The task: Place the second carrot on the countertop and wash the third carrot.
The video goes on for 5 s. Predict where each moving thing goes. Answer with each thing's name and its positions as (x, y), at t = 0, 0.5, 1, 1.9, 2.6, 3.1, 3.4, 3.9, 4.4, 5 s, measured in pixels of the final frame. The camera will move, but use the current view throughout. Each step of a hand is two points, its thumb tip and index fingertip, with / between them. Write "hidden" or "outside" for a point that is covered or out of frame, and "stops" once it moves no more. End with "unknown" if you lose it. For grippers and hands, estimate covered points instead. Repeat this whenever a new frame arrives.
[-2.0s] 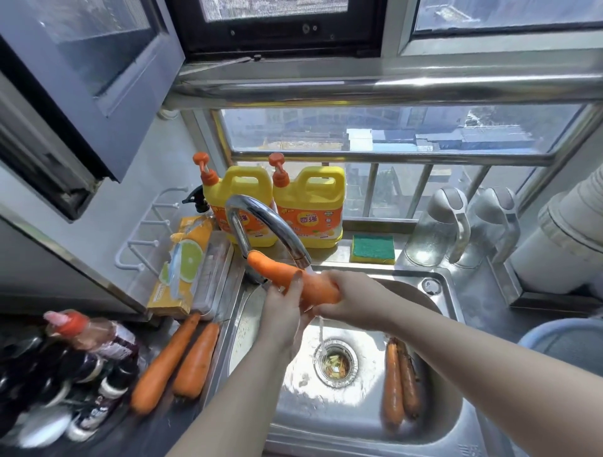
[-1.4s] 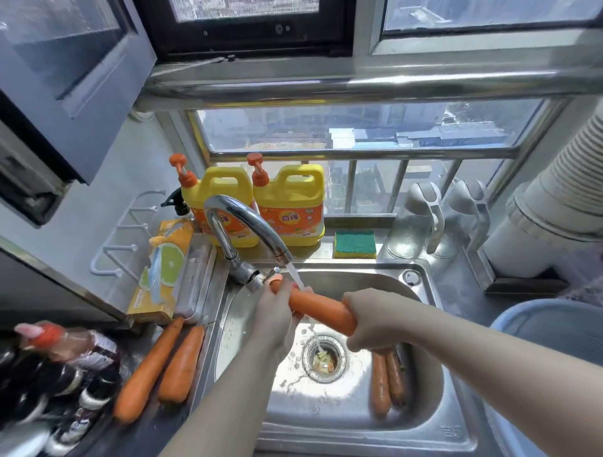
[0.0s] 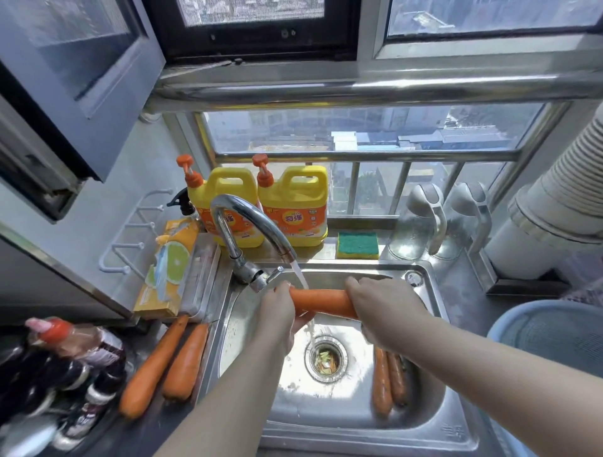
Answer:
large thick orange carrot: (325, 302) (345, 305) (352, 303) (354, 304) (346, 299) (341, 298) (339, 299) (334, 291) (338, 283) (325, 288)
left hand: (288, 285)/(294, 290) (300, 281)/(313, 281) (308, 277)/(319, 279) (311, 278)/(314, 270) (305, 274)/(314, 271) (302, 268)/(307, 273) (291, 280)/(306, 284) (295, 281)/(306, 280) (302, 296)/(315, 298) (297, 279)/(298, 279)
right hand: (362, 311)/(355, 297) (367, 333)/(365, 313) (375, 333)/(373, 313) (371, 335)/(369, 314) (363, 328)/(365, 307) (363, 328)/(360, 309) (367, 324)/(361, 304) (364, 306)/(355, 284) (363, 295)/(358, 270) (335, 311)/(343, 300)

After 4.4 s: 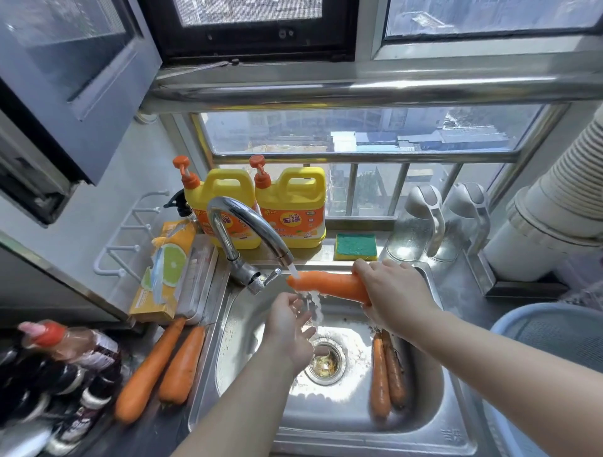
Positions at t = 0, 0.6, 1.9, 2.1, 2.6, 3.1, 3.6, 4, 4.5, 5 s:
large thick orange carrot: (335, 285) (323, 291) (319, 288) (318, 290) (298, 289) (280, 303) (284, 320) (303, 325) (293, 324) (295, 327)
left hand: (300, 299)/(313, 301) (295, 282)/(296, 282) (306, 287)/(295, 268) (286, 272)/(289, 275) (257, 300)/(269, 290) (295, 315)/(280, 294) (300, 318)/(293, 297) (312, 314)/(291, 284) (309, 322)/(289, 285) (311, 322)/(295, 286)
right hand: (361, 298)/(356, 273) (332, 314)/(341, 303) (327, 308)/(337, 309) (327, 317)/(331, 305) (305, 294)/(314, 271) (261, 296)/(271, 278) (286, 274)/(275, 277) (297, 281)/(299, 263) (291, 287)/(282, 289) (296, 289)/(289, 291)

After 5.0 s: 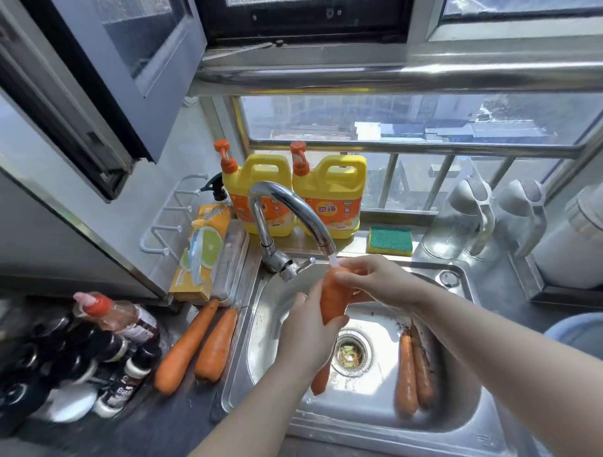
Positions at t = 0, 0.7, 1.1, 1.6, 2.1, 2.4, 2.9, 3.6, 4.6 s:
large thick orange carrot: (331, 318) (346, 320) (358, 305) (374, 306) (354, 289) (365, 294) (367, 287) (329, 282) (349, 289)
left hand: (347, 314)/(331, 276) (358, 311)/(340, 284) (359, 293)/(336, 294) (334, 280)/(341, 272) (327, 260)/(336, 264) (320, 262)/(331, 263) (329, 267)/(330, 277) (314, 274)/(273, 263) (309, 297)/(290, 275)
right hand: (333, 279)/(326, 280) (349, 252)/(339, 273) (362, 327)/(347, 295) (361, 329)/(362, 309) (358, 318)/(360, 297) (369, 309)/(382, 313) (384, 306)/(386, 277) (346, 267)/(357, 304) (365, 305)/(367, 282)

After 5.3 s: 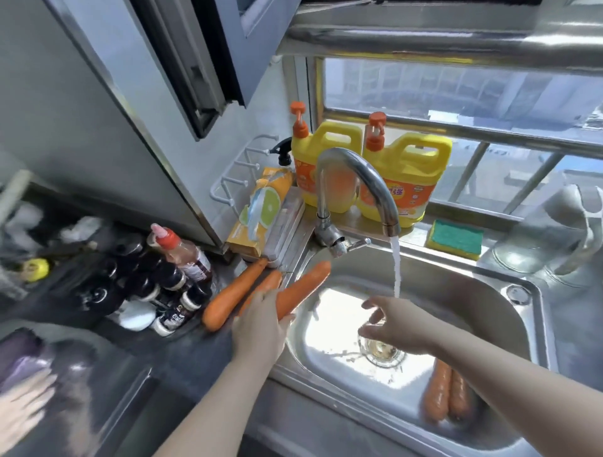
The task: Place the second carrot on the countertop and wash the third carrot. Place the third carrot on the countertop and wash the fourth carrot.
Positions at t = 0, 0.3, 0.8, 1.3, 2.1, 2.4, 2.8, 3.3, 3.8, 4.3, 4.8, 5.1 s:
large thick orange carrot: (287, 300) (244, 289) (243, 290) (235, 299) stops
medium orange carrot: (438, 386) (438, 386) (438, 386) (438, 377) (438, 371) (395, 354) (389, 288) (390, 279) (381, 277) (383, 278) (385, 279) (387, 285)
left hand: (294, 312)/(282, 280) (255, 306)/(235, 287) (252, 301)/(237, 275) (336, 330)/(342, 316) (359, 340)/(363, 329) (363, 333)/(367, 320) (398, 296)/(397, 287) (404, 281)/(403, 266) (406, 283)/(397, 270) (401, 276)/(398, 270) (399, 278)/(397, 270) (407, 280)/(400, 267)
right hand: (357, 334)/(362, 307) (337, 335)/(341, 318) (338, 340)/(342, 326) (444, 411)/(440, 408) (426, 396)/(425, 401) (404, 370)/(392, 349) (387, 290)/(387, 266) (386, 258)/(389, 244) (392, 241)/(383, 252) (382, 264)/(391, 262) (380, 252)/(393, 261) (380, 258)/(388, 257)

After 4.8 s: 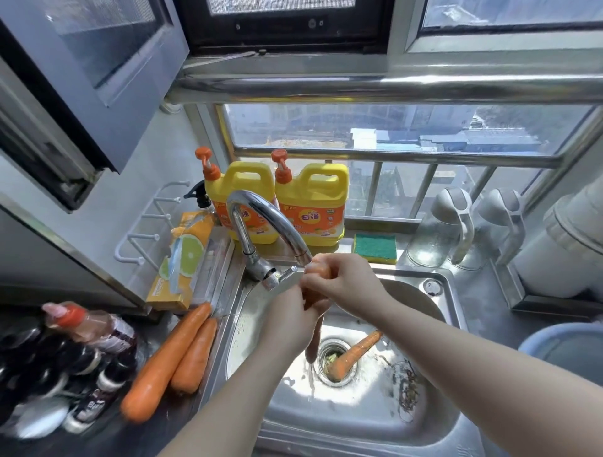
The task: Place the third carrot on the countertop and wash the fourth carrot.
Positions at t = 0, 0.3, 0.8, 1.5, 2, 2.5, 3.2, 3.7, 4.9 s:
medium orange carrot: (315, 303) (318, 308) (324, 314) (332, 289) (333, 290) (332, 295) (329, 294) (326, 290) (330, 294)
left hand: (325, 301)/(322, 293) (330, 301)/(324, 289) (317, 297)/(298, 278) (302, 272)/(318, 277) (305, 275)/(318, 275) (298, 272)/(316, 271) (304, 272)/(309, 272) (308, 275)/(302, 267) (296, 271)/(310, 280)
right hand: (301, 281)/(313, 286) (302, 285)/(311, 282) (312, 304)/(309, 298) (335, 308)/(328, 286) (335, 310)/(321, 276) (338, 316)/(349, 311) (325, 306)/(344, 317) (323, 310)/(340, 313) (329, 308)/(346, 302)

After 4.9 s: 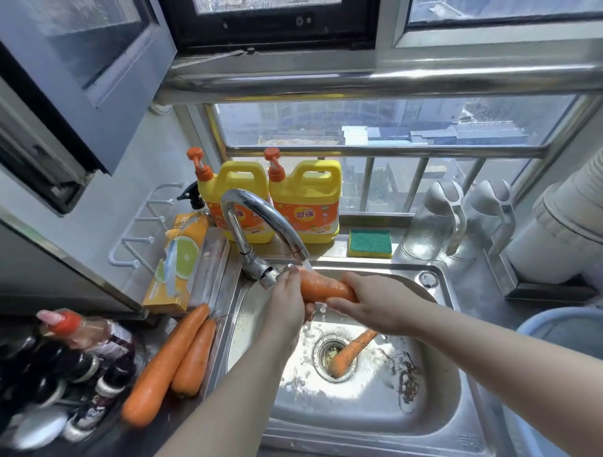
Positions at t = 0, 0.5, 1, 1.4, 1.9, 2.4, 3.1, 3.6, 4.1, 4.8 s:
medium orange carrot: (328, 289) (320, 283) (321, 288) (326, 280) (323, 281) (318, 278) (314, 282) (335, 300) (328, 295) (323, 295)
left hand: (293, 268)/(307, 276) (304, 265)/(296, 262) (294, 271)/(300, 268) (307, 273)/(304, 263) (319, 281)/(303, 264) (303, 275)/(299, 261) (303, 282)/(298, 263) (303, 282)/(303, 267) (295, 273)/(297, 261) (298, 275)/(299, 260)
right hand: (328, 303)/(344, 297) (320, 299)/(326, 278) (322, 298)/(325, 280) (330, 292)/(334, 271) (325, 294)/(330, 273) (312, 288)/(327, 292) (312, 297)/(319, 298) (315, 287)/(314, 307) (308, 278)/(308, 292) (309, 270)/(311, 296)

